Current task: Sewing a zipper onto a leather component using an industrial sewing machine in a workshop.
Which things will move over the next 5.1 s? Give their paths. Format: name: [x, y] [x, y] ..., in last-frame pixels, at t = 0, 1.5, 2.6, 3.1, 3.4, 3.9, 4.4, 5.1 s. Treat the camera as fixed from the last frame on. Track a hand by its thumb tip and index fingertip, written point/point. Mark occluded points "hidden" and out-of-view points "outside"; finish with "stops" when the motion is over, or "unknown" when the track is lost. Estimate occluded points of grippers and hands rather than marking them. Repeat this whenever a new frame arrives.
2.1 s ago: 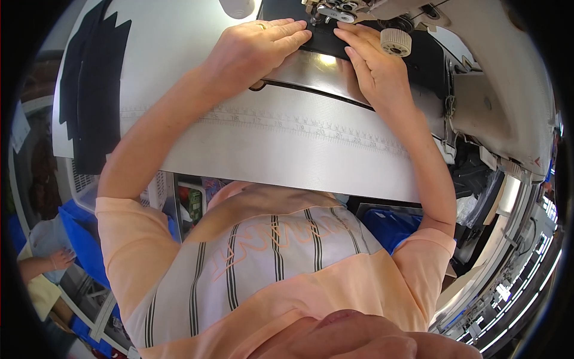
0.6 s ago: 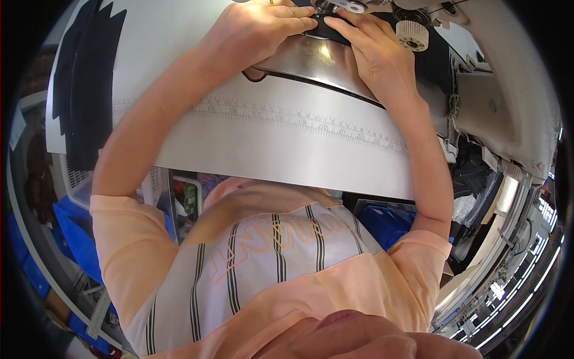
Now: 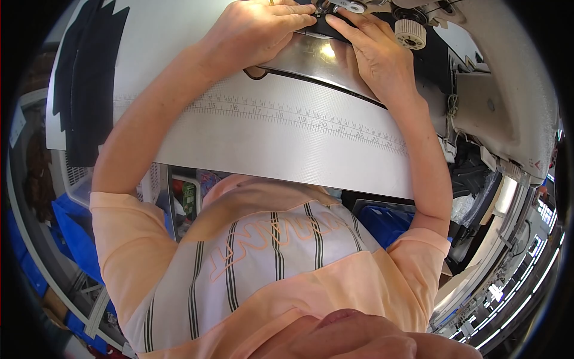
black leather panel with zipper: [359, 23] [347, 102] [342, 102] [341, 102] [342, 101] [340, 106] [338, 99] [337, 94]
brass swing-away sewing guide: [348, 5] [348, 5] [348, 5] [348, 5] [348, 5] [348, 5] [348, 5] [355, 18]
left hand: [297, 31]/[312, 19] [307, 64]/[315, 31] [306, 67]/[313, 30] [306, 67]/[313, 30] [307, 66]/[313, 30] [309, 84]/[313, 37] [308, 69]/[315, 29] [308, 68]/[311, 25]
right hand: [347, 43]/[338, 19] [548, 170]/[559, 162] [547, 190]/[545, 180] [548, 177]/[542, 167] [530, 188]/[527, 181] [318, 81]/[345, 16] [324, 72]/[355, 20] [340, 45]/[334, 21]

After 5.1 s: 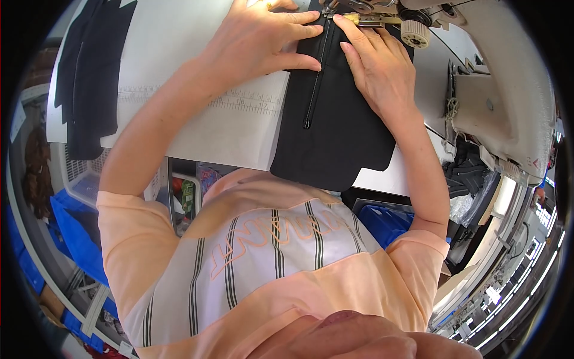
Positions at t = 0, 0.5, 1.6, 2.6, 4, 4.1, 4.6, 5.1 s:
black leather panel with zipper: [341, 92] [347, 85] [356, 81] [341, 93] [347, 86] [347, 86] [348, 80] [351, 60]
left hand: [313, 66]/[316, 25] [280, 150]/[303, 101] [322, 115]/[299, 103] [279, 147]/[308, 130] [294, 76]/[305, 57] [294, 76]/[305, 57] [299, 69]/[310, 50] [301, 58]/[307, 36]
right hand: [344, 45]/[339, 21] [319, 177]/[317, 121] [335, 170]/[347, 143] [347, 88]/[329, 60] [328, 152]/[304, 129] [327, 151]/[303, 128] [329, 142]/[306, 119] [334, 116]/[311, 92]

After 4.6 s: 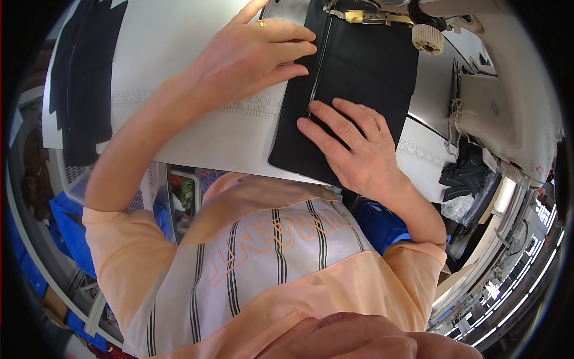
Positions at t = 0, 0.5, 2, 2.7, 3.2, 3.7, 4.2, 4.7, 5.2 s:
black leather panel with zipper: [350, 79] [353, 57] [355, 31] [362, 31] [362, 32] [371, 33] [370, 58] [367, 82] [357, 78]
left hand: [299, 68]/[310, 48] [301, 56]/[307, 33] [308, 53]/[318, 36] [308, 43]/[320, 25] [308, 40]/[321, 18] [320, 46]/[326, 27] [274, 16]/[300, 6] [309, 64]/[316, 31] [311, 64]/[323, 29]
right hand: [330, 144]/[306, 121] [335, 116]/[311, 93] [352, 51]/[344, 28] [430, 99]/[433, 74] [545, 165]/[541, 163] [419, 58]/[425, 37] [450, 48]/[460, 53] [420, 129]/[422, 142] [346, 21]/[351, 36]

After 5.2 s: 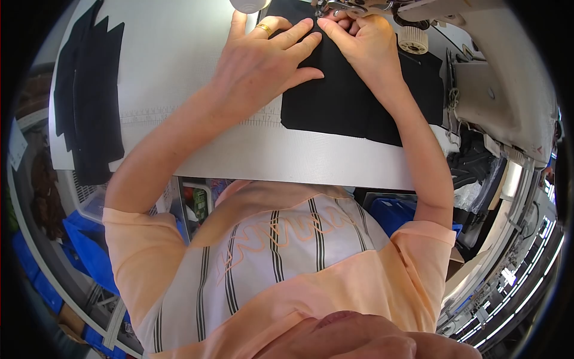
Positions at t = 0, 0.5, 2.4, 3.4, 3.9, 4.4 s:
left hand: [308, 70]/[316, 35] [309, 72]/[317, 38] [286, 8]/[282, 1] [314, 59]/[315, 27] [312, 54]/[315, 23] [311, 55]/[315, 24]
right hand: [337, 24]/[344, 38] [350, 51]/[330, 33] unknown

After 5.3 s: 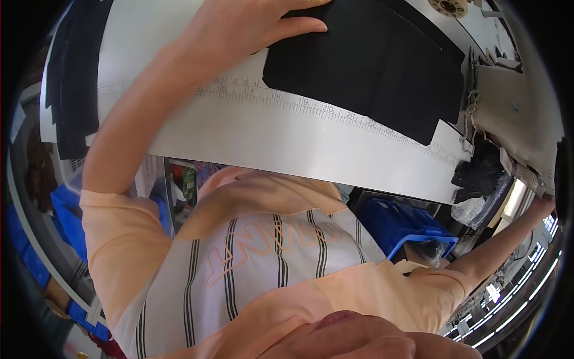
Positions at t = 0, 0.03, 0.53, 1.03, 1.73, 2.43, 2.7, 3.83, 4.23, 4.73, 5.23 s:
black leather panel with zipper: [370, 58] [369, 58] [368, 61] [369, 58] [375, 54] [372, 56] [314, 116] [297, 172] [289, 179] [289, 84] [282, 63]
metal thread snips: [471, 70] [471, 70] [471, 70] [471, 70] [471, 70] [471, 70] [471, 70] [361, 85] [420, 68] hidden hidden
left hand: [313, 27]/outside [314, 27]/outside [310, 28]/outside [315, 29]/outside [311, 29]/outside [313, 24]/outside [329, 84]/[362, 46] [308, 185]/[330, 160] [296, 138]/[299, 82] [212, 18]/[211, 10] [207, 13]/outside
right hand: [554, 186]/[551, 173] [556, 181]/[551, 169] [560, 190]/[558, 180] [553, 187]/[552, 179] [540, 193]/[543, 183] [411, 33]/[424, 30] [374, 144]/[375, 147] [355, 93]/[370, 75] [407, 67]/[425, 53] [400, 71]/[397, 60] [393, 34]/[391, 19]

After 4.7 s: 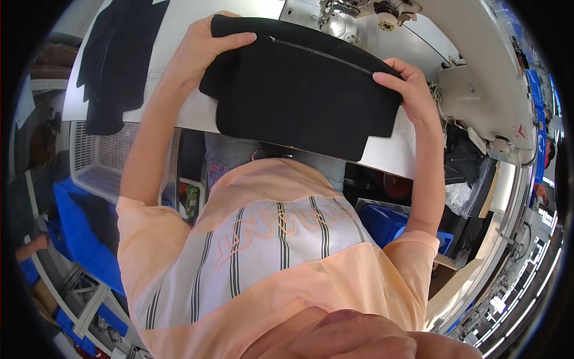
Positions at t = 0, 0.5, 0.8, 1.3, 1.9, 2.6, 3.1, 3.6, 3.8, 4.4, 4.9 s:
black leather panel with zipper: [300, 90] [295, 76] [295, 79] [293, 79] [270, 128] [295, 122] [248, 92] [253, 95] [247, 93] [264, 98] [261, 99]
left hand: [254, 38]/[251, 32] [248, 35]/[248, 23] [247, 38]/[244, 26] [241, 29]/[239, 24] [297, 114]/[295, 94] [252, 98]/[240, 100] [178, 51]/[176, 17] [188, 54]/[185, 31] [176, 69]/[173, 55] [255, 170]/[263, 161] [242, 147]/[254, 139]
right hand: [376, 79]/[374, 73] [370, 54]/[369, 44] [371, 53]/[372, 56] [380, 47]/[371, 56] [328, 85]/[328, 79] [355, 97]/[355, 93] [340, 80]/[345, 51] [345, 79]/[346, 53] [336, 55]/[334, 25] [271, 88]/[265, 44] [268, 89]/[265, 44]

